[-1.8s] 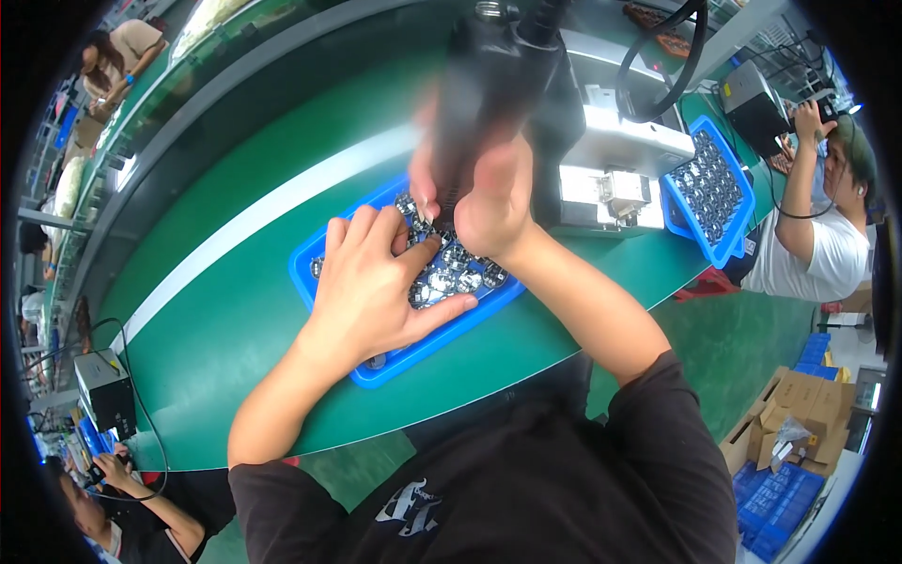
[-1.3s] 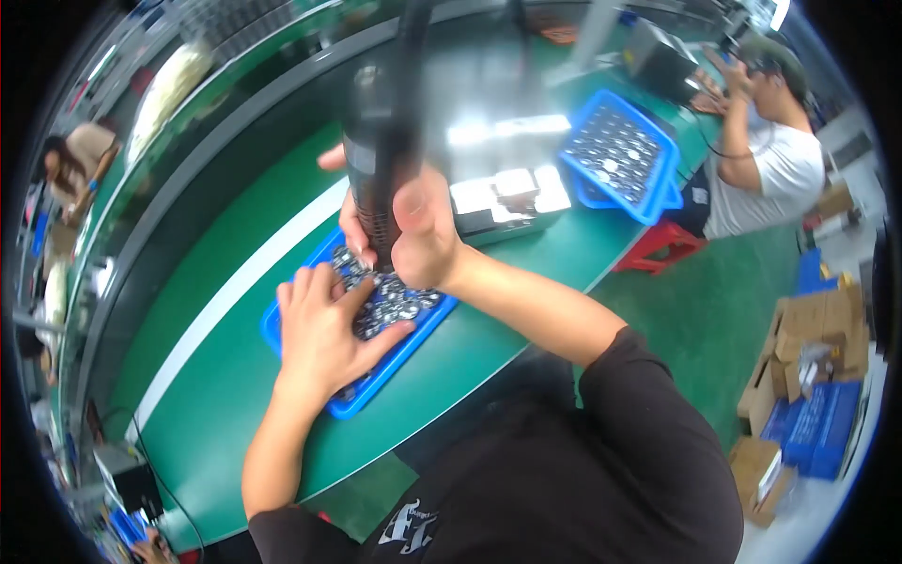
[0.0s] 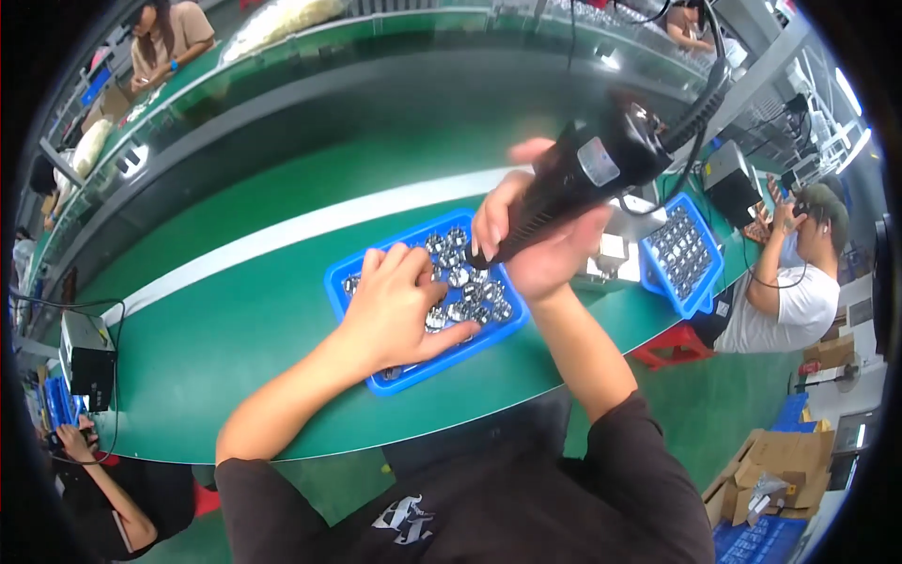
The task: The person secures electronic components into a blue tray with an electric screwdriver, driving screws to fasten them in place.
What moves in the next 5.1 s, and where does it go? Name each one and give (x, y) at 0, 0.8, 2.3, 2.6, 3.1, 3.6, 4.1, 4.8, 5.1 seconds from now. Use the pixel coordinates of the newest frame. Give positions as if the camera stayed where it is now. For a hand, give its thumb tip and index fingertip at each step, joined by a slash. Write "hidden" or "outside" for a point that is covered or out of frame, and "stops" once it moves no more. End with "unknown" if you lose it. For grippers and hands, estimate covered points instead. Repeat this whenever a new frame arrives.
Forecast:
black electric screwdriver: (571, 183) (532, 191) (754, 245) (738, 225) (696, 209) (698, 223) (595, 190) (570, 195) (559, 198)
left hand: (467, 335)/(441, 297) (463, 334)/(447, 286) (467, 338)/(446, 291) (461, 332)/(441, 294) (466, 319)/(446, 293) (455, 297)/(447, 287) (474, 308)/(462, 288) (488, 319)/(477, 281) (489, 318)/(475, 281)
right hand: (626, 219)/(511, 151) (564, 216)/(479, 182) (771, 284)/(704, 217) (770, 246)/(707, 185) (728, 222)/(666, 185) (742, 254)/(648, 180) (643, 215)/(537, 158) (595, 230)/(517, 177) (579, 235)/(509, 181)

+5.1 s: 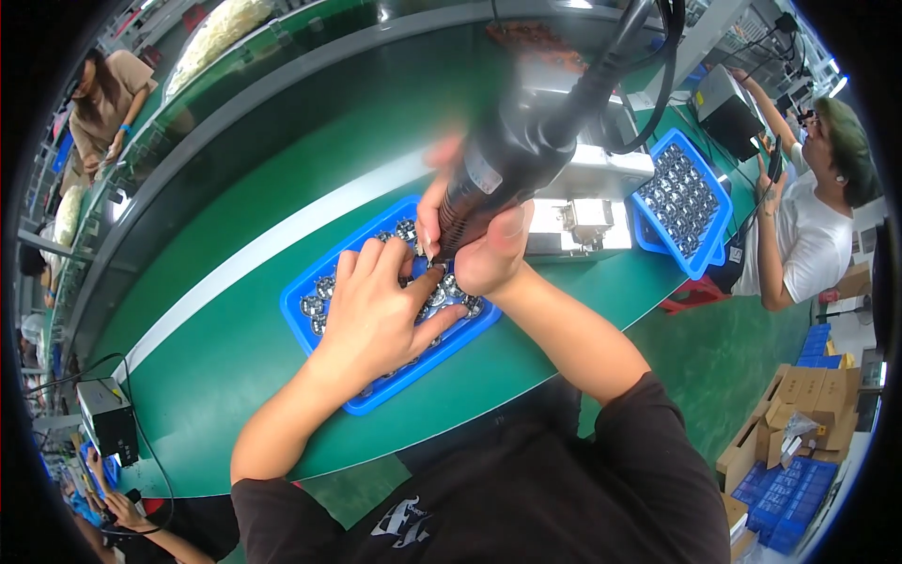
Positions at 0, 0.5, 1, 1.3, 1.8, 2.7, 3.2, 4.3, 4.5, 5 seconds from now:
black electric screwdriver: (493, 169) (424, 173) (443, 167) (584, 176) (667, 190) (647, 151) (481, 148) (461, 195) (441, 199) (756, 159)
left hand: (455, 315)/(433, 274) (454, 319)/(433, 282) (440, 302)/(429, 275) (426, 291)/(424, 269) (423, 298)/(420, 273) (421, 302)/(417, 270) (432, 313)/(421, 277) (442, 315)/(412, 290) (441, 320)/(414, 289) (436, 304)/(424, 274)
right hand: (518, 223)/(435, 157) (456, 209)/(396, 168) (483, 204)/(406, 153) (654, 258)/(506, 120) (708, 170)/(624, 167) (715, 130)/(615, 117) (544, 174)/(416, 141) (500, 248)/(409, 197) (477, 245)/(393, 189) (807, 189)/(693, 115)

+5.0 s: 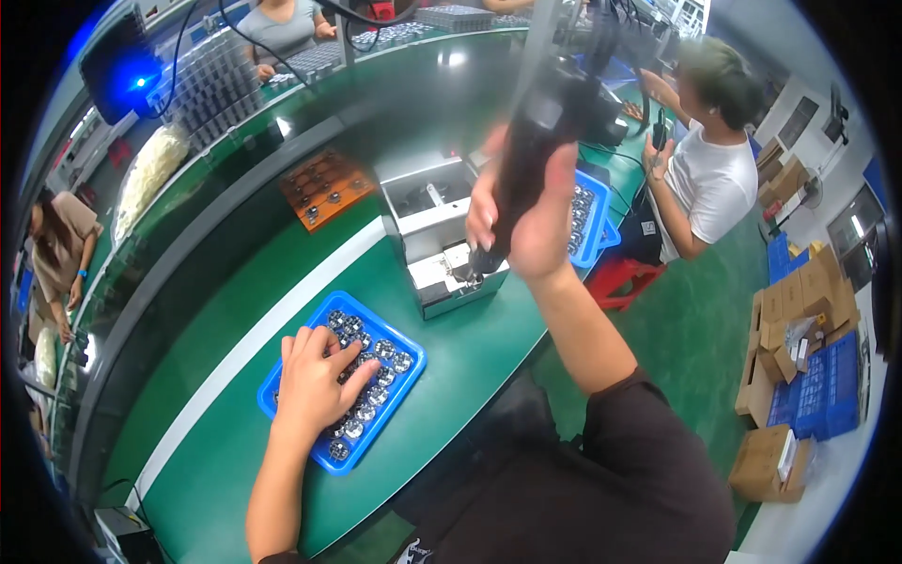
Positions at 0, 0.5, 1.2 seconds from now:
black electric screwdriver: (530, 155) (449, 207) (517, 160)
left hand: (373, 368)/(357, 349) (321, 405)/(315, 391) (308, 409)/(300, 398)
right hand: (576, 147)/(477, 153) (472, 195)/(423, 208) (564, 138)/(475, 139)

